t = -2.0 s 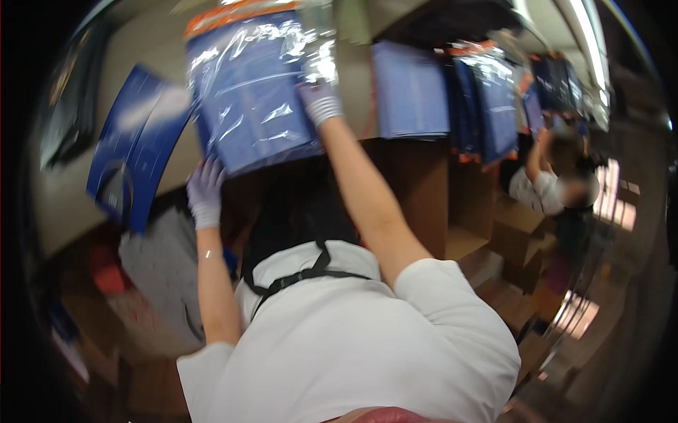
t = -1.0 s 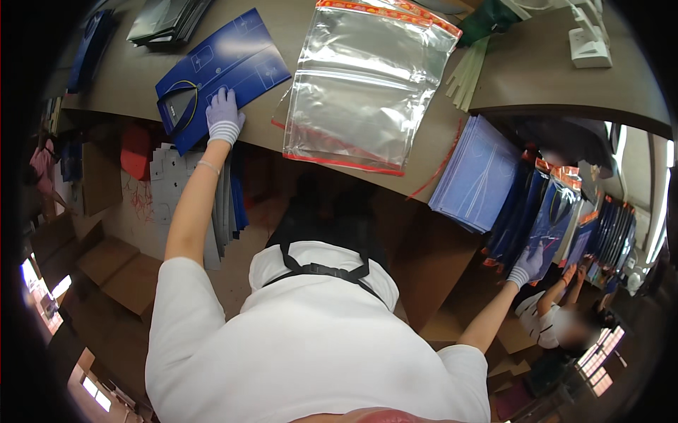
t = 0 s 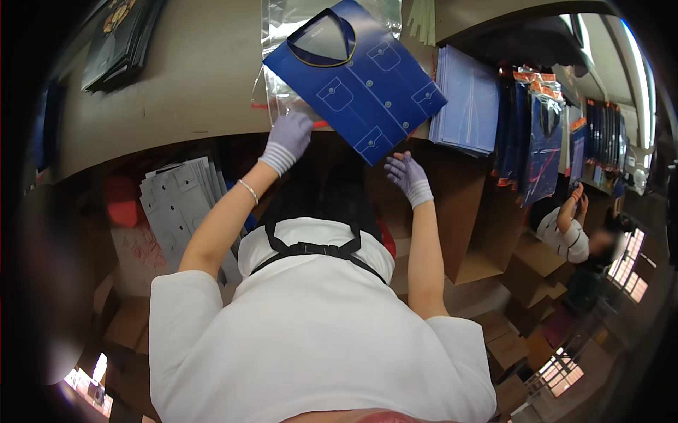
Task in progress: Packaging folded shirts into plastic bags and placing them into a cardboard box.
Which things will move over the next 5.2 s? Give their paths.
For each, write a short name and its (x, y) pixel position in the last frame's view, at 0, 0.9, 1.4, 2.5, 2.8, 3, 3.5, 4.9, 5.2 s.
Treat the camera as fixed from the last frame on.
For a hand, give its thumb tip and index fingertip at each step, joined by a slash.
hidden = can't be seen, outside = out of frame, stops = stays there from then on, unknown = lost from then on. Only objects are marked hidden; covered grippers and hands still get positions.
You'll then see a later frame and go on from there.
blue folded paper shirt: (358, 80) (450, 148) (414, 159) (385, 176) (382, 174) (382, 174) (385, 156) (359, 80) (344, 86)
clear plastic bag with orange header: (302, 48) (311, 65) (310, 51) (317, 62) (312, 65) (311, 64) (319, 67) (376, 49) (345, 35)
left hand: (305, 135)/(309, 126) (305, 99)/(306, 99) (292, 37)/(285, 39) (271, 122)/(267, 120) (264, 142)/(261, 138) (263, 141)/(262, 139) (301, 141)/(301, 137) (297, 48)/(286, 50) (270, 57)/(270, 55)
right hand: (406, 151)/(396, 154) (464, 223)/(478, 209) (420, 229)/(429, 219) (427, 236)/(427, 220) (424, 234)/(421, 223) (423, 237)/(418, 228) (408, 214)/(405, 209) (439, 76)/(442, 71) (417, 67)/(421, 62)

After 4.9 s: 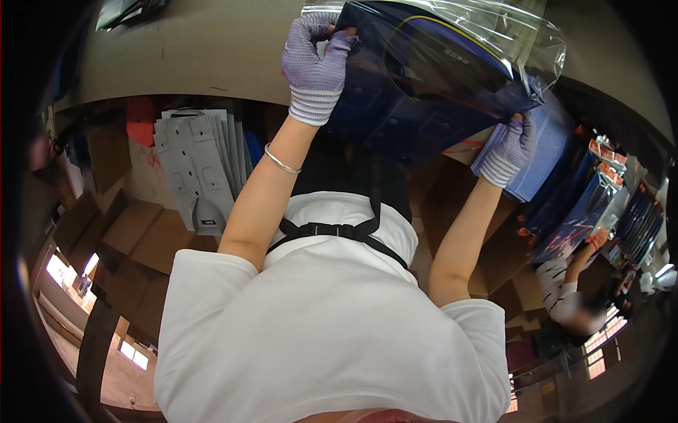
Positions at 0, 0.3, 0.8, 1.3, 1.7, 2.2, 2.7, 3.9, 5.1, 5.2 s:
blue folded paper shirt: (418, 90) (399, 82) (401, 102) (399, 96) (407, 104) (397, 100) (403, 99) (474, 136) (388, 30) (391, 33)
clear plastic bag with orange header: (456, 48) (423, 14) (415, 7) (420, 4) (426, 9) (416, 10) (411, 12) (477, 128) (388, 30) (391, 33)
light blue paper trousers: (535, 148) (535, 148) (535, 148) (535, 148) (535, 148) (535, 148) (535, 148) hidden (518, 202) (501, 209)
left hand: (347, 30)/(331, 27) (315, 24)/(317, 18) (350, 38)/(343, 39) (337, 23)/(341, 20) (354, 21)/(358, 20) (334, 32)/(330, 28) (337, 81)/(325, 74) (312, 238)/(322, 231) (375, 80)/(373, 79) (381, 77)/(378, 75)
right hand: (514, 115)/(520, 109) (495, 93)/(501, 86) (485, 78)/(485, 76) (477, 77)/(476, 76) (488, 76)/(492, 71) (475, 74)/(479, 75) (475, 91)/(478, 89) (502, 242)/(504, 228) (487, 246)/(483, 240) (462, 252)/(459, 248)

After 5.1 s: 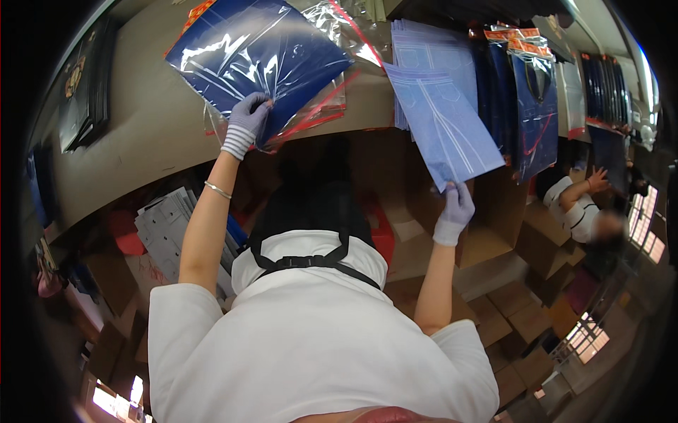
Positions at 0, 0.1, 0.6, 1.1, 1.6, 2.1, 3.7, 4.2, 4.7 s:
blue folded paper shirt: (260, 61) (260, 61) (267, 88) (262, 103) (258, 106) (239, 110) (532, 105) (508, 115) (511, 123)
clear plastic bag with orange header: (260, 61) (260, 61) (267, 88) (262, 103) (258, 106) (239, 110) (532, 105) (508, 111) (511, 118)
light blue paper trousers: (445, 123) (421, 130) (281, 87) (253, 87) (253, 89) (235, 99) (520, 115) (507, 125) (512, 135)
stack of bagged blue shirts: (517, 106) (517, 106) (517, 106) (517, 106) (517, 106) (517, 106) (517, 106) (503, 110) (512, 114)
left hand: (270, 103)/(270, 104) (270, 97)/(269, 97) (281, 122)/(281, 116) (240, 178)/(253, 180) (245, 175)/(249, 176) (210, 178)/(225, 167) (514, 94)/(496, 85) (491, 109)/(452, 95) (505, 101)/(476, 80)
right hand: (452, 184)/(445, 183) (423, 200)/(419, 199) (297, 138)/(294, 142) (262, 182)/(259, 173) (266, 178)/(267, 170) (325, 204)/(318, 195) (567, 132)/(566, 130) (540, 112)/(534, 104) (539, 141)/(524, 132)

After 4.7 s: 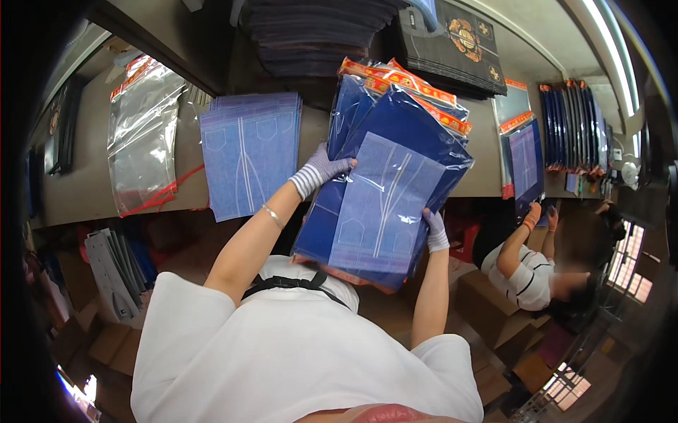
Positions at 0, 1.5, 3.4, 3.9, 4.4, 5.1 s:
stack of bagged blue shirts: (381, 180) (433, 140) (425, 246) (392, 262) (354, 256) (371, 206)
left hand: (353, 166)/(334, 143) (325, 138)/(345, 123) (439, 164)/(447, 150) (402, 244)/(404, 227) (371, 237)/(366, 222) (410, 245)/(426, 228)
right hand: (427, 211)/(419, 199) (416, 205)/(439, 200) (448, 284)/(453, 273) (391, 284)/(393, 281) (366, 272)/(361, 272) (378, 221)/(372, 222)

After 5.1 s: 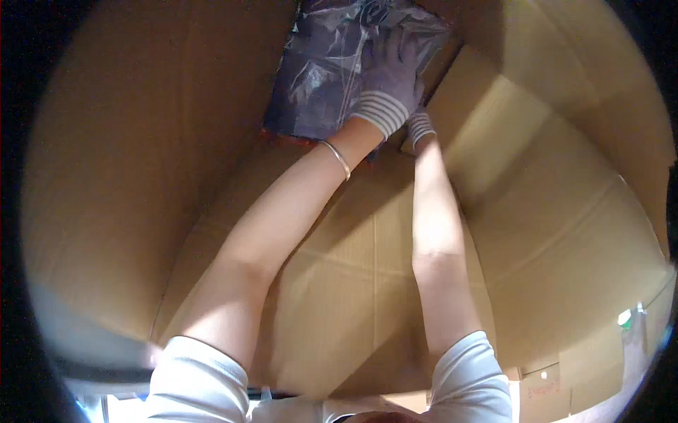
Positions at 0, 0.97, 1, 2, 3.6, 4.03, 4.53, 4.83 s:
stack of grey and blue paper shirts: hidden (284, 416) (284, 416) (287, 347) (275, 383) (235, 382) (221, 382) (221, 396)
grey folded paper shirt: hidden (288, 420) (288, 420) (291, 351) (278, 399) (234, 403) (223, 398) (219, 394)
left hand: (418, 78)/(408, 39) (271, 399)/(268, 395) (273, 396)/(270, 393) (293, 366)/(294, 356) (269, 379)/(271, 372) (209, 385)/(211, 378) (218, 397)/(212, 395) (215, 414)/(207, 412)
right hand: (380, 56)/(380, 57) (392, 263)/(410, 240) (397, 265)/(414, 242) (269, 330)/(270, 321) (295, 384)/(294, 384) (268, 372)/(267, 371) (243, 370)/(242, 365) outside/(224, 419)

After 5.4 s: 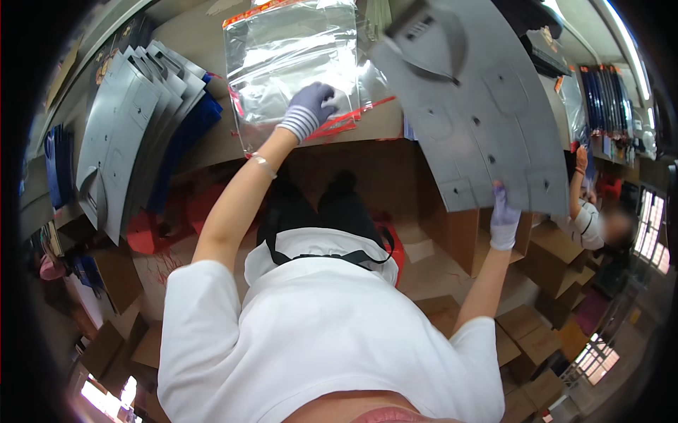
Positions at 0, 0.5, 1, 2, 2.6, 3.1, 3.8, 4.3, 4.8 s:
grey folded paper shirt: (475, 111) (444, 178) (443, 195) (443, 186) (356, 183) (362, 157) (368, 157) (378, 149) (342, 132)
clear plastic bag with orange header: (295, 69) (299, 75) (302, 73) (303, 64) (300, 65) (297, 58) (302, 53) (309, 44) (321, 55)
left hand: (334, 103)/(331, 95) (329, 110)/(324, 101) (326, 105)/(322, 103) (310, 89)/(314, 88) (304, 67)/(301, 64) (297, 88)/(295, 81) (262, 102)/(262, 96) (289, 118)/(286, 115) (270, 91)/(261, 91)
right hand: (498, 189)/(501, 177) (455, 249)/(467, 241) (445, 268)/(457, 262) (467, 245)/(472, 237) (410, 209)/(409, 198) (419, 200)/(423, 187) (408, 208)/(409, 197) (397, 200)/(389, 192) (393, 122)/(396, 124)

